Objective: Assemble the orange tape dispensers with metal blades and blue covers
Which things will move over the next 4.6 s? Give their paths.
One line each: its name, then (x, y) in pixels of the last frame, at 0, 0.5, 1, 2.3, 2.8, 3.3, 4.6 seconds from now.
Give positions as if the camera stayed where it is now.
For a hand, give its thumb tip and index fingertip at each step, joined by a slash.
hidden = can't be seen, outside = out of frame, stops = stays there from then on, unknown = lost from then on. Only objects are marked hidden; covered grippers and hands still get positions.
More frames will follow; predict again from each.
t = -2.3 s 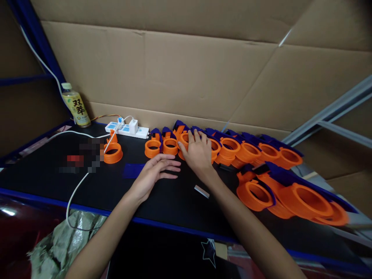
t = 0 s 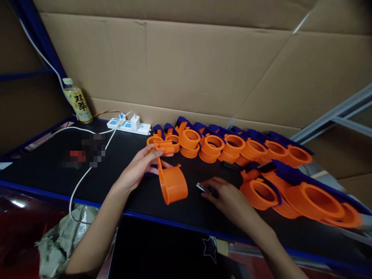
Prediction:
orange tape dispenser body: (170, 177) (172, 199) (174, 206) (177, 194) (173, 189) (174, 188) (145, 171)
small metal blade: (201, 187) (194, 166) (186, 168) (181, 156) (173, 153) (176, 155) hidden
left hand: (164, 150)/(167, 146) (183, 172)/(185, 171) (185, 175)/(185, 173) (178, 165)/(179, 162) (175, 162)/(175, 160) (179, 164)/(177, 158) (139, 137)/(147, 139)
right hand: (205, 190)/(200, 186) (198, 170)/(193, 168) (197, 163)/(188, 156) (186, 164)/(188, 155) (183, 168)/(181, 159) (183, 163)/(185, 158) (159, 175)/(155, 171)

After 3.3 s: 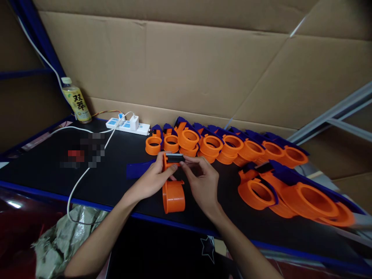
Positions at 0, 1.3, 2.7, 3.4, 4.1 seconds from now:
orange tape dispenser body: (173, 188) (144, 170) (145, 177) (159, 184) (155, 192)
small metal blade: (174, 155) hidden hidden (160, 148) (163, 154)
blue plastic cover: (138, 170) hidden (166, 159) (173, 155) (169, 160)
left hand: (178, 164)/(175, 158) (138, 137)/(146, 139) (150, 141)/(157, 144) (163, 148)/(162, 153) (168, 152)/(169, 158)
right hand: (182, 163)/(184, 158) (158, 175)/(154, 171) (175, 162)/(171, 152) (175, 161)/(173, 146) (174, 170)/(172, 155)

